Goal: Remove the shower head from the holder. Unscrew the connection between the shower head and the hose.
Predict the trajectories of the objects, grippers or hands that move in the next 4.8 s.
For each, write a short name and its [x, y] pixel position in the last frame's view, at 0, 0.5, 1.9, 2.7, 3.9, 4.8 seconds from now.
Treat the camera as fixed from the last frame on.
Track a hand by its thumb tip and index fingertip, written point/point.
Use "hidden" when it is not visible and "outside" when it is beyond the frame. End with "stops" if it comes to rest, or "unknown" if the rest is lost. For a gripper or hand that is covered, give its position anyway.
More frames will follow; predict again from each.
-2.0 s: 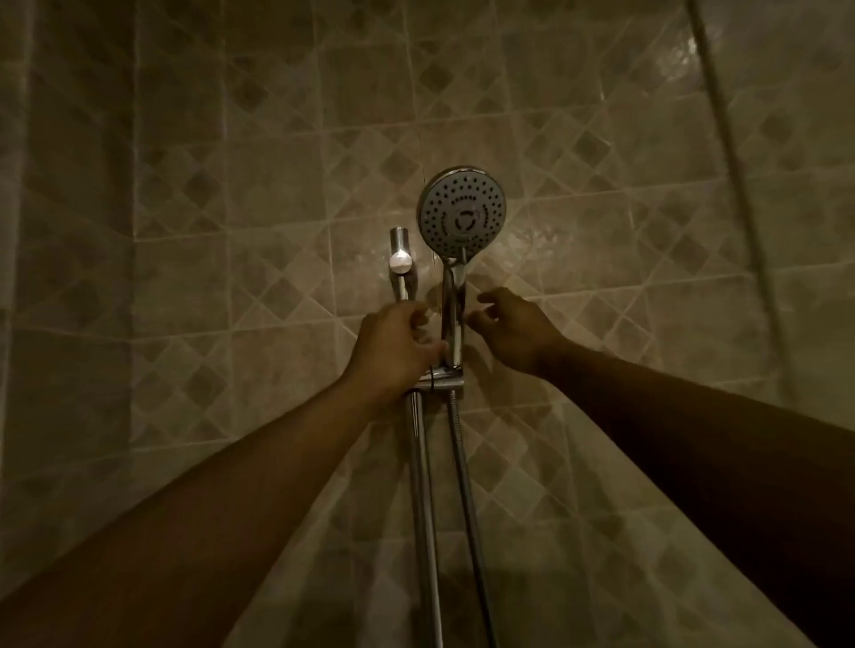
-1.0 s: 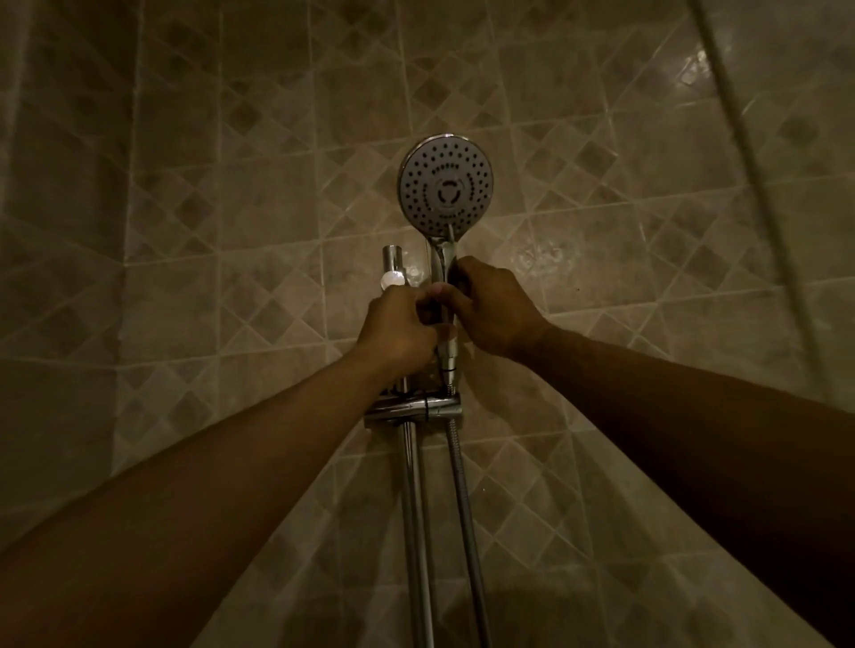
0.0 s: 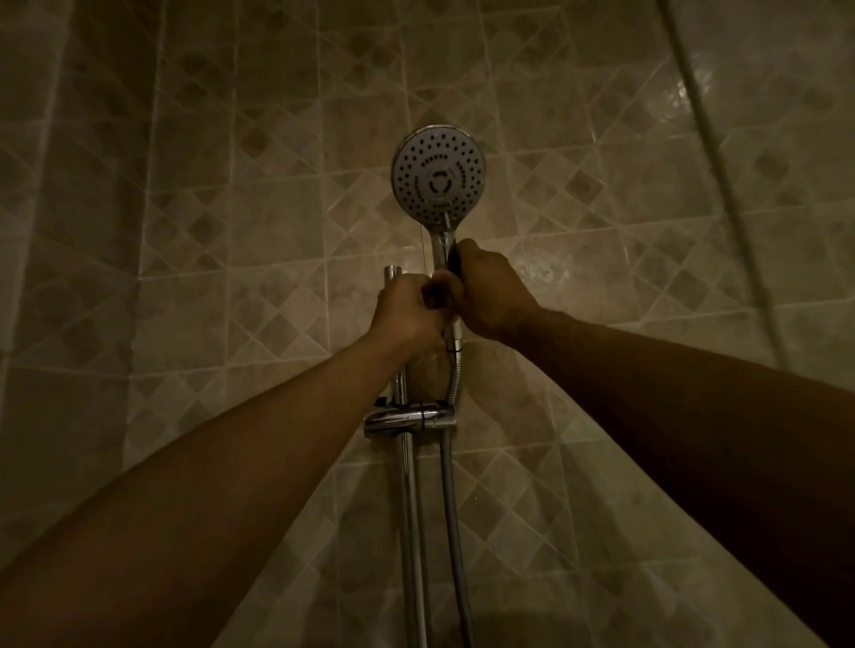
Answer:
chrome handheld shower head: [441, 218] [476, 244] outside hidden outside outside
flexible metal shower hose: [450, 508] [530, 515] outside hidden hidden hidden
left hand: [452, 315]/[451, 302] [493, 338]/[493, 321] outside outside outside outside
right hand: [437, 267]/[450, 267] [476, 293]/[491, 300] outside unknown

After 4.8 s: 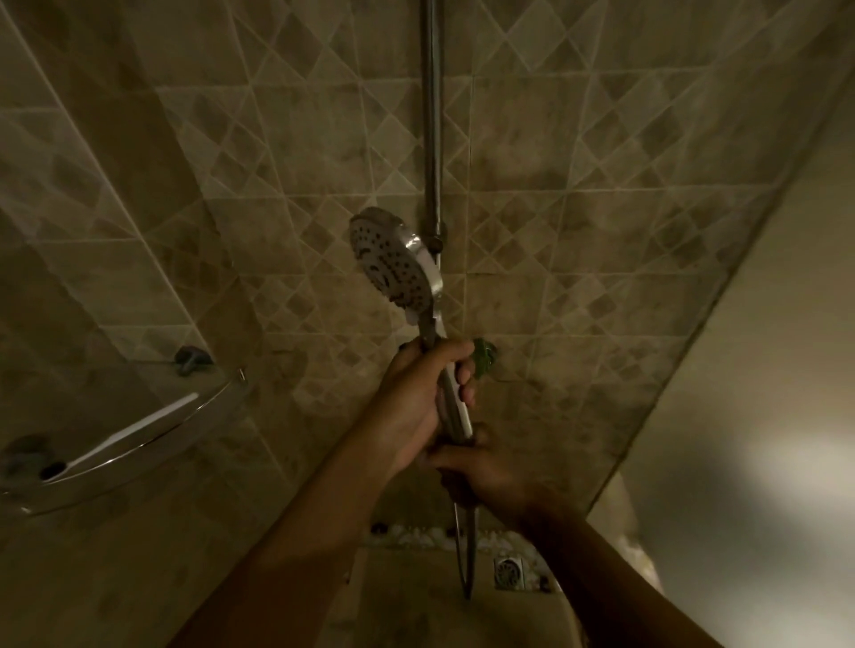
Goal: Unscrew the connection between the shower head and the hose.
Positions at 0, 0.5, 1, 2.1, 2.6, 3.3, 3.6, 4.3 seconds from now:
chrome handheld shower head: [418, 303] [415, 296] [434, 289] [398, 302] [425, 303] [428, 331] [420, 310] [436, 296]
left hand: [470, 344]/[460, 358] [444, 363]/[469, 313] [462, 377]/[445, 337] [470, 329]/[457, 355] [458, 378]/[478, 333] [479, 412]/[467, 384] [494, 395]/[484, 388] [500, 356]/[467, 384]
right hand: [423, 462]/[443, 467] [427, 475]/[473, 459] [422, 473]/[472, 468] [414, 458]/[431, 460] [421, 447]/[447, 460] [415, 485]/[438, 486] [422, 503]/[438, 497] [426, 483]/[463, 480]

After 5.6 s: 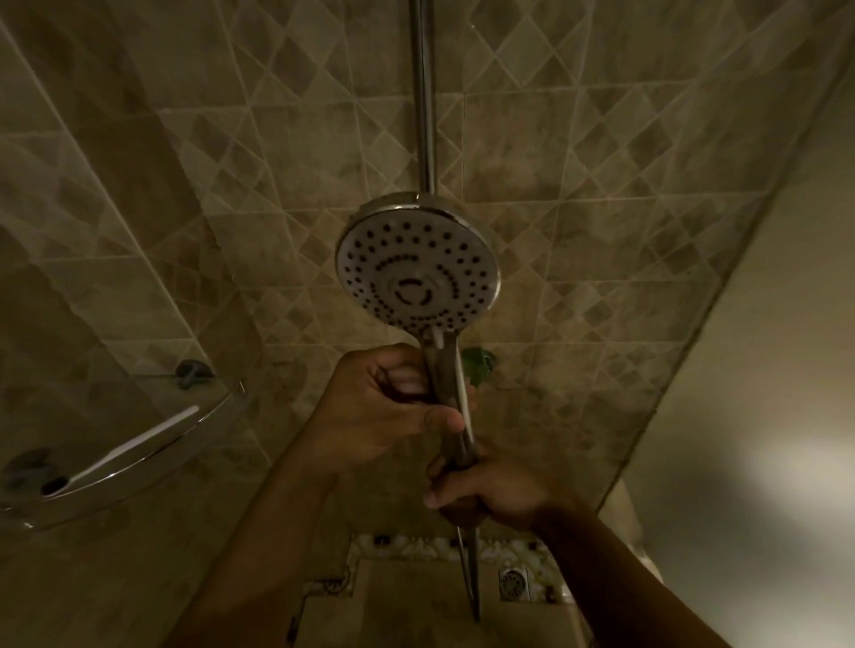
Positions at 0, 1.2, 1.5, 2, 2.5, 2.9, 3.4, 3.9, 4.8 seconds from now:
chrome handheld shower head: [430, 323] [467, 290] [452, 289] [422, 307] [460, 300] [463, 297] [478, 291] [460, 297] [444, 287]
flexible metal shower hose: [470, 559] [466, 535] [477, 536] [470, 536] [472, 543] [470, 541] [475, 544] [475, 539] [473, 533]
left hand: [462, 420]/[453, 378] [498, 337]/[494, 361] [476, 351]/[487, 339] [500, 371]/[464, 361] [519, 327]/[490, 377] [515, 340]/[498, 363] [476, 376]/[496, 336] [478, 404]/[469, 350] [508, 315]/[490, 349]
right hand: [423, 499]/[466, 489] [423, 450]/[440, 467] [434, 445]/[459, 456] [428, 453]/[459, 468] [424, 456]/[443, 468] [424, 450]/[447, 466] [431, 452]/[450, 462] [427, 468]/[461, 472] [428, 447]/[451, 456]

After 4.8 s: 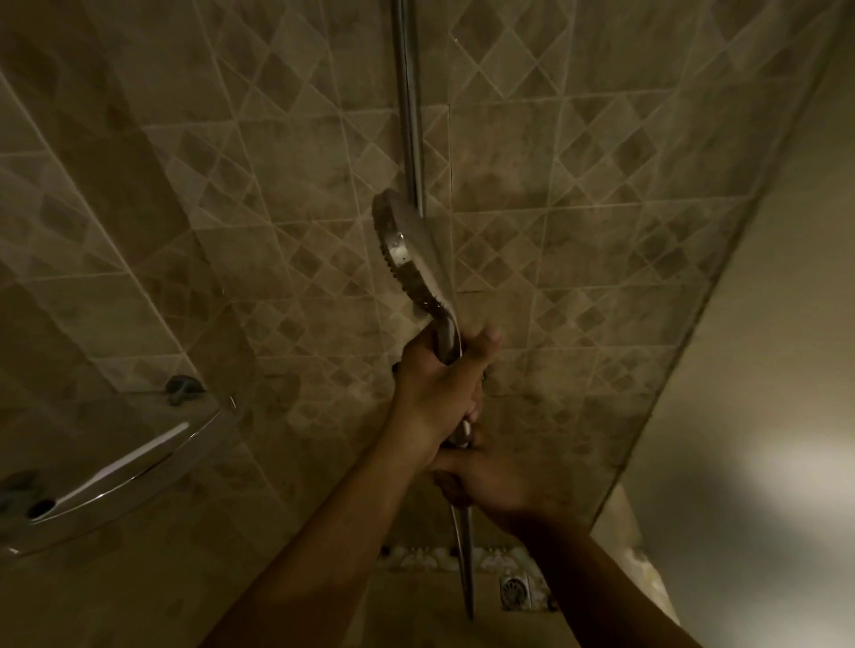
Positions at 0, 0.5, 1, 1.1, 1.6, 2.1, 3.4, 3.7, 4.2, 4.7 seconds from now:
chrome handheld shower head: [432, 299] [455, 303] [454, 296] [447, 296] [421, 291] [391, 281] [332, 181] [293, 117] outside outside
flexible metal shower hose: [465, 548] [472, 549] [469, 550] [470, 549] [476, 545] [469, 533] [428, 388] [417, 327] [432, 192] [482, 89]
left hand: [495, 326]/[478, 361] [474, 359]/[483, 344] [474, 354]/[477, 331] [467, 349]/[469, 328] [452, 342]/[448, 328] [423, 332]/[417, 312] [354, 223]/[344, 245] [329, 160]/[318, 180] [304, 23]/[295, 43] outside
right hand: [419, 461]/[442, 470] [427, 447]/[448, 459] [419, 447]/[432, 451] [420, 448]/[433, 455] [424, 434]/[427, 449] [441, 421]/[447, 435] [393, 208]/[402, 199] [390, 86]/[405, 87] outside outside

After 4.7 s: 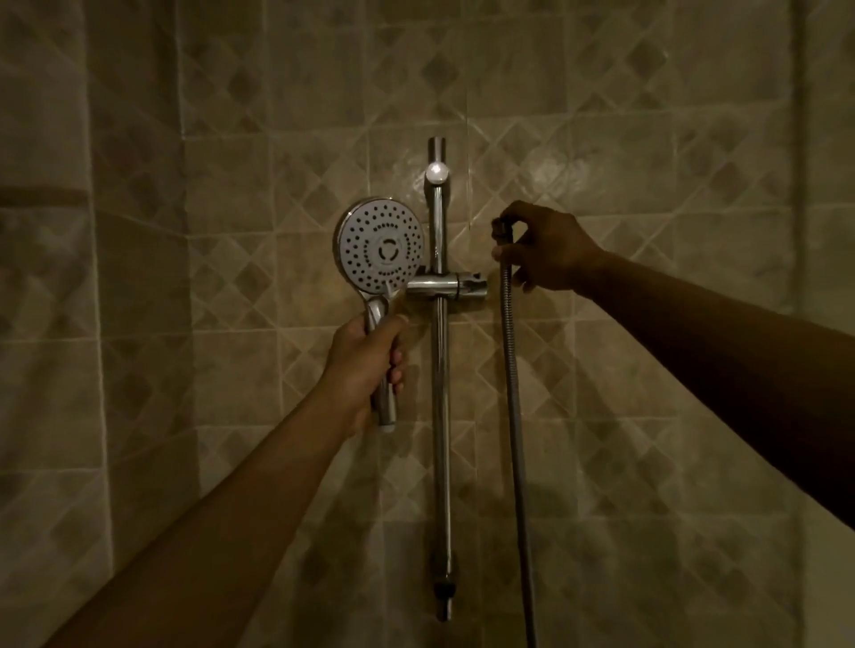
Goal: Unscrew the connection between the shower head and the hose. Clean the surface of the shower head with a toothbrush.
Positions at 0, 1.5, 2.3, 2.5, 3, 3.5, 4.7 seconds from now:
chrome handheld shower head: [378, 289] [389, 279] [386, 284] [390, 285] [387, 290] [359, 312] outside
flexible metal shower hose: [516, 441] [483, 428] [484, 433] [485, 437] [484, 439] outside outside
left hand: [403, 318]/[397, 333] [412, 306]/[409, 317] [409, 310]/[404, 320] [413, 310]/[409, 322] [412, 317]/[408, 329] [384, 342]/[378, 354] outside
right hand: [497, 251]/[499, 235] [462, 264]/[480, 272] [466, 268]/[471, 281] [470, 268]/[479, 292] [470, 271]/[475, 279] [437, 287]/[454, 250] outside

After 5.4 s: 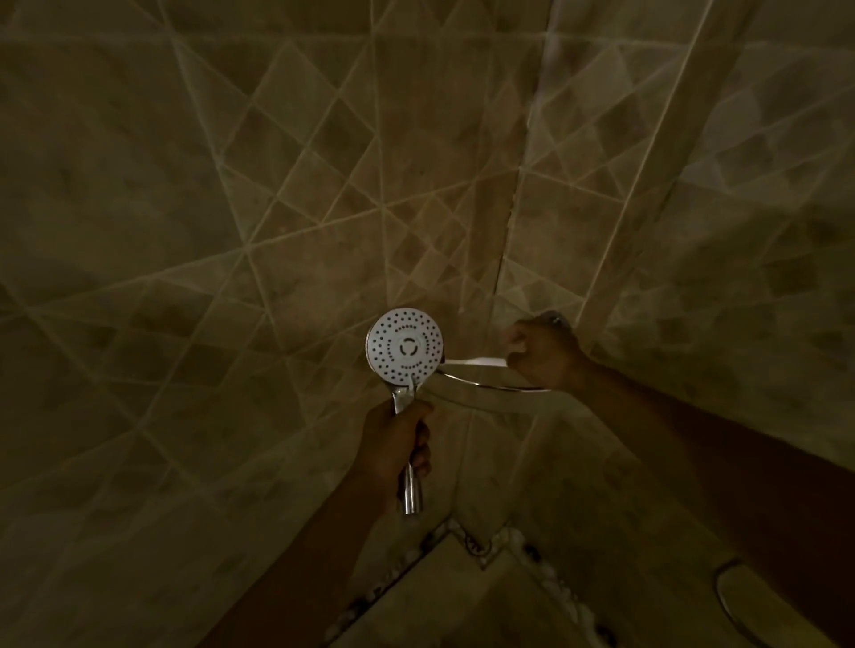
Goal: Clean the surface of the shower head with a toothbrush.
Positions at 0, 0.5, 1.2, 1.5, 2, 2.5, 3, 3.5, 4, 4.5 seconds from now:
chrome handheld shower head: [405, 381] [395, 381] [521, 372] [639, 434] outside outside outside outside outside outside
white toothbrush: [481, 362] [480, 352] [619, 356] [757, 481] outside outside outside outside outside outside
left hand: [430, 408]/[420, 418] [422, 409]/[416, 417] [542, 411]/[530, 421] [651, 480]/[640, 487] outside outside outside outside outside outside
right hand: [513, 355]/[505, 348] [496, 357]/[498, 359] [640, 373]/[625, 403] [779, 500]/[757, 537] outside outside outside outside outside outside

